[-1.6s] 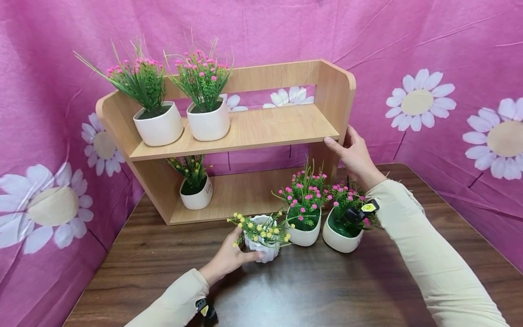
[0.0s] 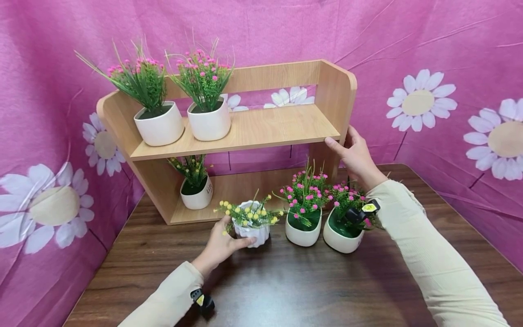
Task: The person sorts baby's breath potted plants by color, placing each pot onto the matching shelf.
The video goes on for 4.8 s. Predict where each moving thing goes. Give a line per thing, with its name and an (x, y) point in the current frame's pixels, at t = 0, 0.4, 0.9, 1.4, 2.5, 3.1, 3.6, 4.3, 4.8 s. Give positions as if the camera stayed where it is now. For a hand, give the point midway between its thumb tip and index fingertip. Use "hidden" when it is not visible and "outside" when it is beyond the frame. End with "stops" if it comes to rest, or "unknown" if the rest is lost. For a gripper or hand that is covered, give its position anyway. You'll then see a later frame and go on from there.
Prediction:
yellow flowers in ribbed white pot: (251, 223) (246, 196) (245, 186) (247, 182) stops
left hand: (253, 231) (247, 199) (247, 187) (249, 185) (251, 184) (251, 183) (242, 183) (221, 187) (196, 183)

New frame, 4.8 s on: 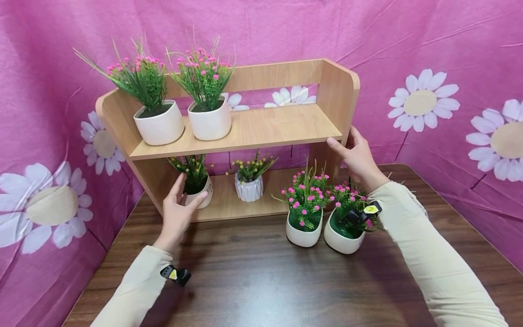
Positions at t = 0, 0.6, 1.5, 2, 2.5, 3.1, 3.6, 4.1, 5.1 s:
left hand: (196, 183) (140, 163) (145, 146) (144, 145) unknown
right hand: (340, 128) (340, 128) (340, 129) (342, 127) (367, 133) (420, 163) (431, 203) (389, 235) (358, 229)

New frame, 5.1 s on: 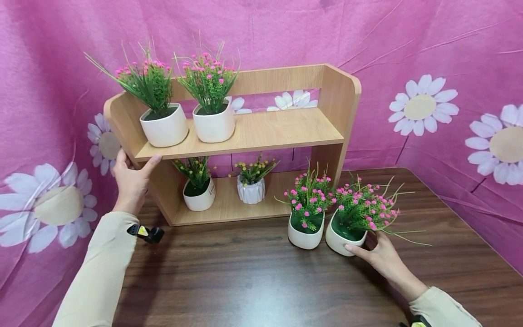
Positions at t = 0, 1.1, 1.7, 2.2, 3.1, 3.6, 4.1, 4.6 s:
pink flowers in white pot: (350, 224) (363, 220) (363, 221) (363, 220) (361, 221) (370, 208) (374, 179) (352, 138)
right hand: (360, 231) (391, 233) (385, 238) (380, 234) (374, 235) (382, 226) (382, 202) (359, 158)

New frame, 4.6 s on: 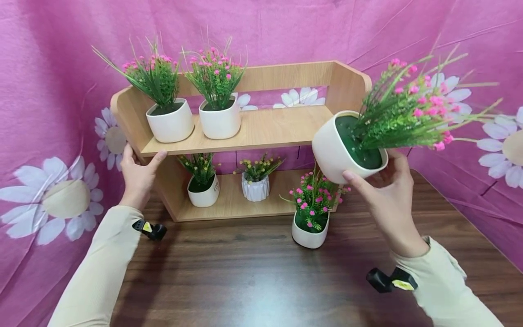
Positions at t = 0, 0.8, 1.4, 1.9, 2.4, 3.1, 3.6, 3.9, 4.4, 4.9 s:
pink flowers in white pot: (362, 137) (309, 83) (281, 94) (276, 98) (273, 97) stops
right hand: (368, 158) (313, 97) (287, 102) (285, 105) (283, 107) (279, 111) (286, 108) (288, 108) (300, 119) (326, 144)

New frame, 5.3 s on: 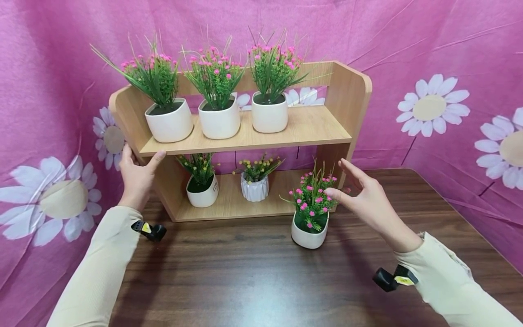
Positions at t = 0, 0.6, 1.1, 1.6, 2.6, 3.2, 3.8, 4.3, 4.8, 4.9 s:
pink flowers in white "Life" pot: (311, 218) (311, 218) (311, 218) (310, 219) (325, 217) (325, 217) (324, 216) (327, 203) (339, 171) (342, 165)
right hand: (340, 174) (347, 214) (327, 232) (322, 226) (348, 229) (338, 229) (337, 227) (341, 217) (355, 187) (357, 181)

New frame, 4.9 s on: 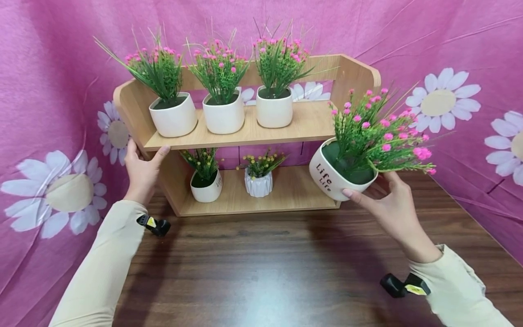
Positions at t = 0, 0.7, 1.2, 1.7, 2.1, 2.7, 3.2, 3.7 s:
pink flowers in white "Life" pot: (349, 161) (356, 119) (345, 97) (328, 92) (325, 89) (323, 88) (324, 88) hidden
right hand: (363, 177) (366, 133) (350, 109) (337, 99) (337, 93) stops

